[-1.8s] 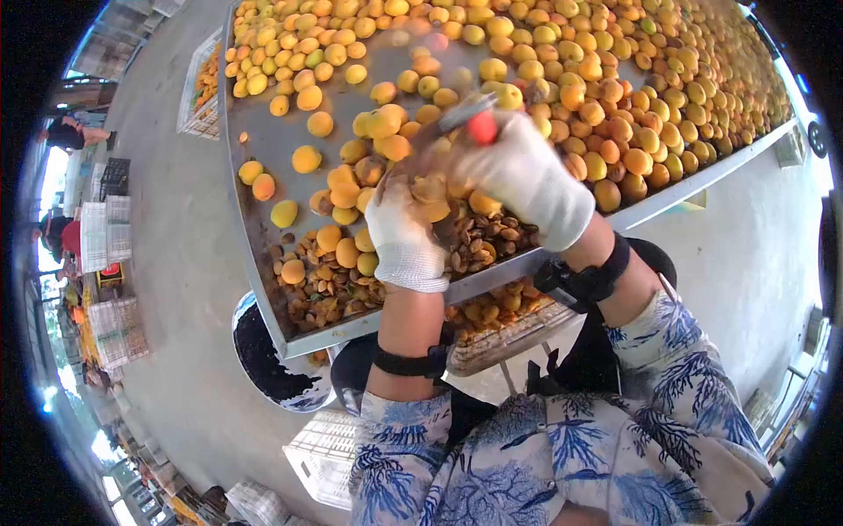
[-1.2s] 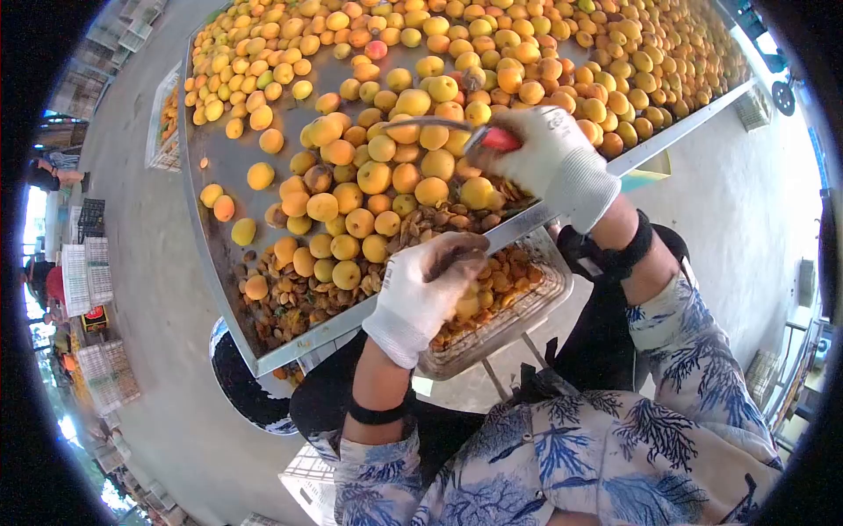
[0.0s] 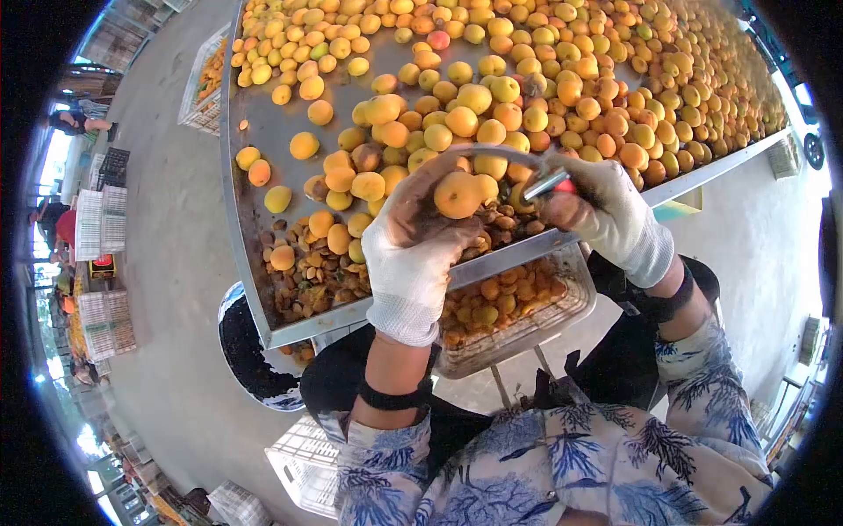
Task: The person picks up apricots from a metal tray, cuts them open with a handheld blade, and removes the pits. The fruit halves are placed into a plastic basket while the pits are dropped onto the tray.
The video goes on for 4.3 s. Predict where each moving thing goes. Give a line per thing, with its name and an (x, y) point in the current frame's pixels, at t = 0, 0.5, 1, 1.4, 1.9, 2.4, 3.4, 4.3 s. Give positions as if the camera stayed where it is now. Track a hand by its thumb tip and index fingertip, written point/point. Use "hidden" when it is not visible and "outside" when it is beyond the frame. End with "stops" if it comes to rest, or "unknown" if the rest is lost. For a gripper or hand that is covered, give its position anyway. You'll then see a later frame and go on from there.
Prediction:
curved knife with red handle: (544, 183) (526, 202) (521, 210) (508, 227) (494, 242) (448, 211) (486, 188) (470, 150)
orange apricot: (457, 195) (441, 210) (427, 216) (431, 232) (425, 240) (417, 189) (342, 208) (447, 217)
left hand: (477, 226)/(448, 164) (454, 244)/(434, 180) (437, 251)/(419, 183) (426, 274)/(425, 197) (430, 276)/(420, 205) (423, 206)/(403, 173) (322, 205)/(355, 180) (451, 243)/(434, 183)
right hand: (541, 211)/(539, 178) (526, 231)/(535, 207) (522, 237)/(531, 209) (513, 251)/(523, 219) (495, 266)/(505, 246) (450, 240)/(460, 220) (465, 230)/(468, 218) (461, 186)/(457, 202)

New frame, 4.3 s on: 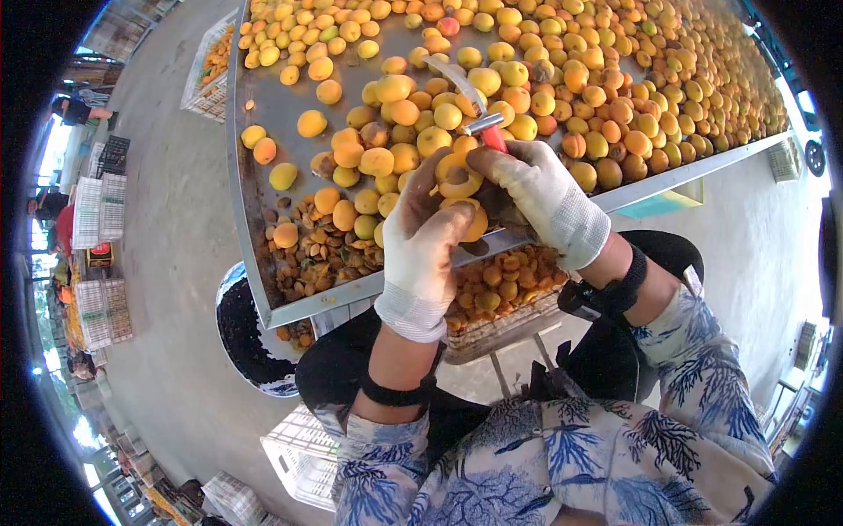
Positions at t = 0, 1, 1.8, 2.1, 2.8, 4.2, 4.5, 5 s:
curved knife with red handle: (483, 124) (608, 102) (603, 78) (601, 90) (543, 99) (522, 74) (496, 82) (458, 137)
orange apricot: (460, 187) (484, 208) (464, 201) (476, 194) (461, 197) (477, 201) (468, 195) (447, 192)
left hand: (464, 211)/(447, 153) (495, 218)/(483, 181) (462, 195)/(456, 166) (480, 196)/(472, 163) (478, 208)/(459, 178) (497, 210)/(475, 185) (489, 202)/(468, 184) (475, 200)/(448, 179)
right hand: (475, 156)/(469, 175) (568, 76)/(540, 154) (558, 56)/(533, 126) (557, 65)/(533, 136) (487, 74)/(493, 139) (487, 85)/(480, 104) (458, 97)/(463, 124) (459, 190)/(464, 163)

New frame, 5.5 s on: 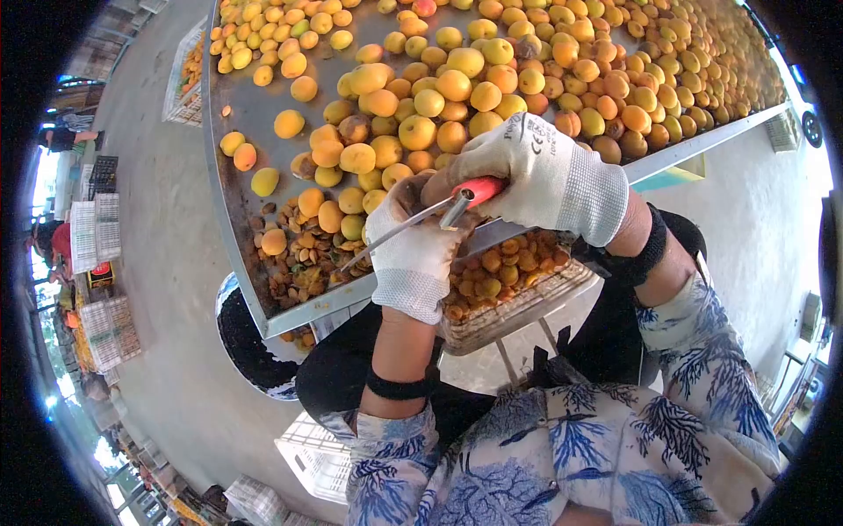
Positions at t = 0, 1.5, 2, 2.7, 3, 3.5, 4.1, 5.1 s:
curved knife with red handle: (456, 206) (468, 126) (485, 161) (585, 106) (512, 185) (501, 134) (479, 156) (448, 179)
orange apricot: hidden (442, 190) (500, 241) hidden hidden hidden hidden hidden
yellow apricot with a dark blemish: hidden hidden hidden (574, 130) (487, 180) (437, 162) (382, 157) (393, 155)
left hand: (477, 210)/(441, 182) (473, 215)/(447, 175) (507, 264)/(503, 222) (528, 249)/(527, 210) (495, 203)/(468, 152) (397, 183)/(418, 134) (342, 184)/(379, 130) (385, 176)/(375, 135)
right hand: (475, 205)/(446, 184) (467, 185)/(466, 159) (517, 161)/(508, 130) (589, 154)/(584, 115) (516, 201)/(500, 145) (471, 178)/(479, 147) (477, 184)/(483, 170) (460, 213)/(460, 190)

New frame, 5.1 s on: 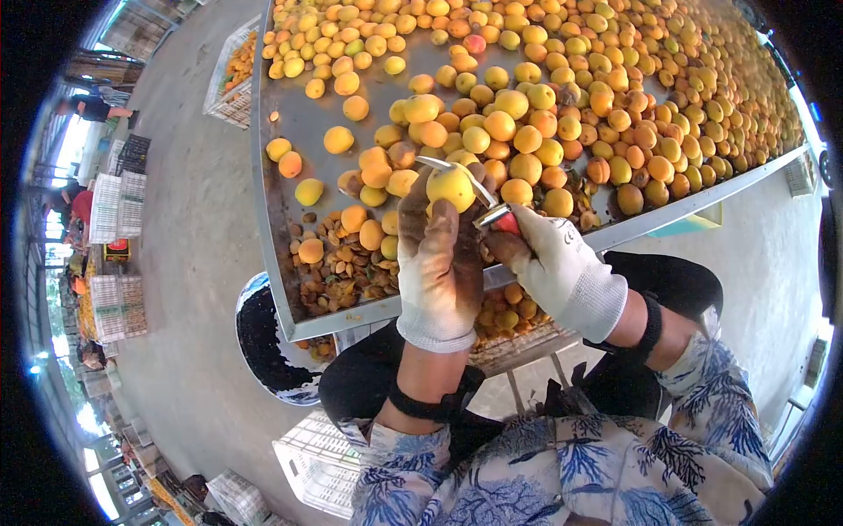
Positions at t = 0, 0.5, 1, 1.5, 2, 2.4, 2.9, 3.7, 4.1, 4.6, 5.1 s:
curved knife with red handle: (493, 214) (477, 214) (459, 238) (465, 231) (471, 229) (463, 228) (463, 225) (459, 230) (455, 227) (448, 242) (470, 229)
yellow apricot with a dark blemish: (450, 188) (440, 194) (436, 222) (415, 201) (443, 213) (433, 211) (418, 201) (410, 207) (425, 212) (436, 219) (441, 212)
left hand: (445, 207)/(434, 167) (444, 203)/(429, 184) (431, 211)/(428, 208) (413, 190)/(423, 186) (429, 187)/(446, 213) (436, 194)/(441, 201) (392, 188)/(419, 185) (403, 197)/(406, 174) (405, 200)/(428, 191) (411, 208)/(454, 203) (438, 201)/(451, 194)
right hand: (500, 246)/(501, 226) (492, 244)/(494, 216) (467, 263)/(471, 253) (474, 255)/(482, 247) (480, 260)/(483, 239) (462, 259)/(460, 262) (470, 254)/(480, 232) (470, 251)/(468, 216) (468, 261)/(476, 228) (445, 269)/(442, 287) (476, 256)/(474, 252)

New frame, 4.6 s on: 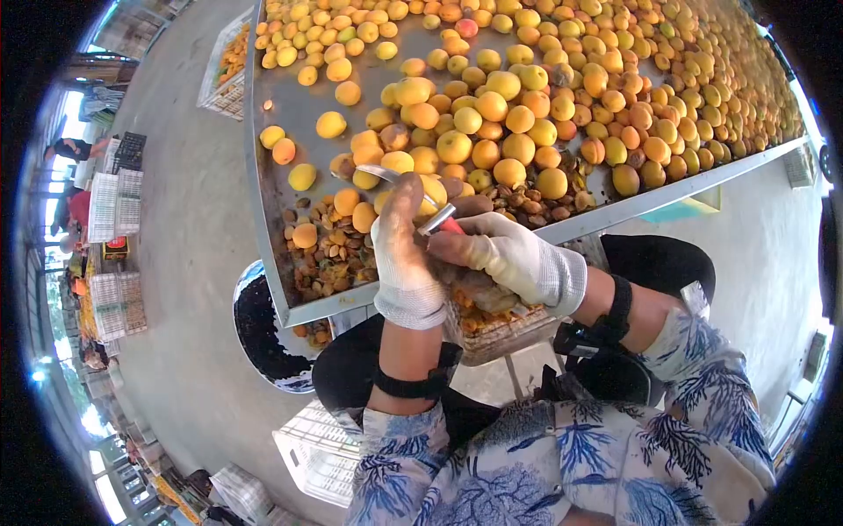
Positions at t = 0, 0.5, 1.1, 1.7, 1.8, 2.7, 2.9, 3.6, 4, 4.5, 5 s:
curved knife with red handle: (437, 218) (460, 206) (448, 201) (423, 210) (420, 214) (440, 197) (431, 219) (463, 147) (381, 244) (406, 164) (442, 151)
yellow apricot with a dark blemish: (424, 195) (430, 189) (409, 186) (402, 191) (400, 195) (405, 183) (404, 199) (271, 335) hidden hidden hidden
yellow-orange apricot: hidden hidden hidden hidden hidden hidden hidden (399, 245) (395, 226) (391, 201) (418, 195)
left hand: (398, 183)/(443, 180) (426, 177)/(440, 171) (371, 176)/(413, 153) (360, 173)/(396, 159) (359, 177)/(398, 168) (376, 180)/(402, 160) (374, 187)/(403, 165) (187, 360)/(178, 336) (190, 301)/(199, 247) (378, 232)/(362, 189) (422, 221)/(388, 175)
right hand: (434, 245)/(433, 265) (466, 233)/(464, 230) (456, 237)/(462, 197) (425, 249)/(425, 240) (416, 247)/(420, 253) (456, 226)/(453, 191) (438, 249)/(439, 236) (466, 190)/(479, 167) (414, 253)/(403, 226) (391, 232)/(379, 184) (430, 210)/(424, 175)

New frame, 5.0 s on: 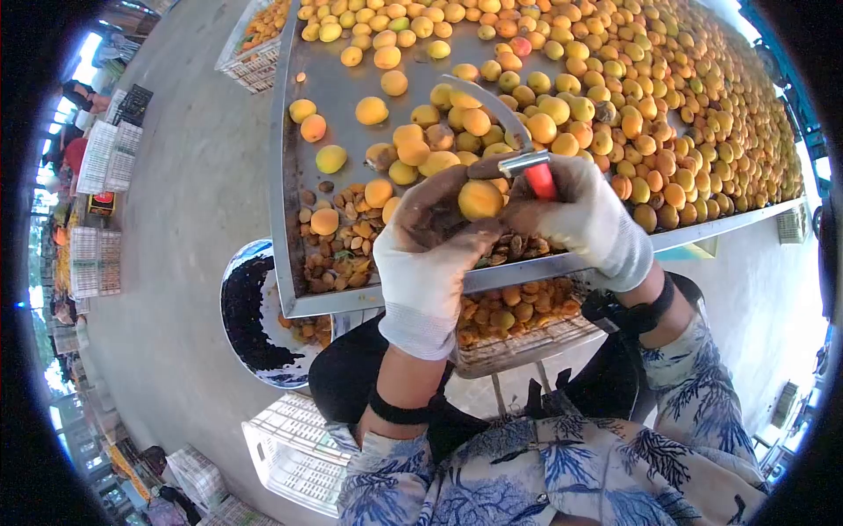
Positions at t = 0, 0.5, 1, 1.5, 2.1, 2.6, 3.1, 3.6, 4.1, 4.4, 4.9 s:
curved knife with red handle: (524, 162) (522, 169) (524, 227) (529, 232) (519, 242) (492, 224) (552, 236) (562, 176) (598, 189) (645, 184) (688, 167)
yellow-orange apricot: (479, 200) (468, 212) (451, 220) (457, 228) (461, 225) (460, 208) (455, 191) (524, 231) (509, 240) (500, 237) (533, 212)
apricot half: hidden hidden hidden hidden hidden hidden hidden (555, 230) (586, 239) (538, 315) hidden
left hand: (493, 226)/(460, 173) (490, 241)/(447, 165) (469, 253)/(421, 162) (475, 259)/(438, 179) (472, 250)/(441, 177) (478, 220)/(445, 172) (472, 211)/(440, 166) (535, 261)/(518, 189) (531, 251)/(524, 193) (516, 247)/(507, 179) (557, 230)/(529, 155)
right hand: (506, 218)/(498, 181) (518, 202)/(510, 185) (529, 249)/(541, 234) (535, 253)/(544, 237) (522, 269)/(531, 257) (493, 255)/(504, 248) (547, 253)/(540, 270) (557, 205)/(552, 228) (585, 226)/(572, 235) (615, 209)/(600, 227) (659, 146)/(602, 140)

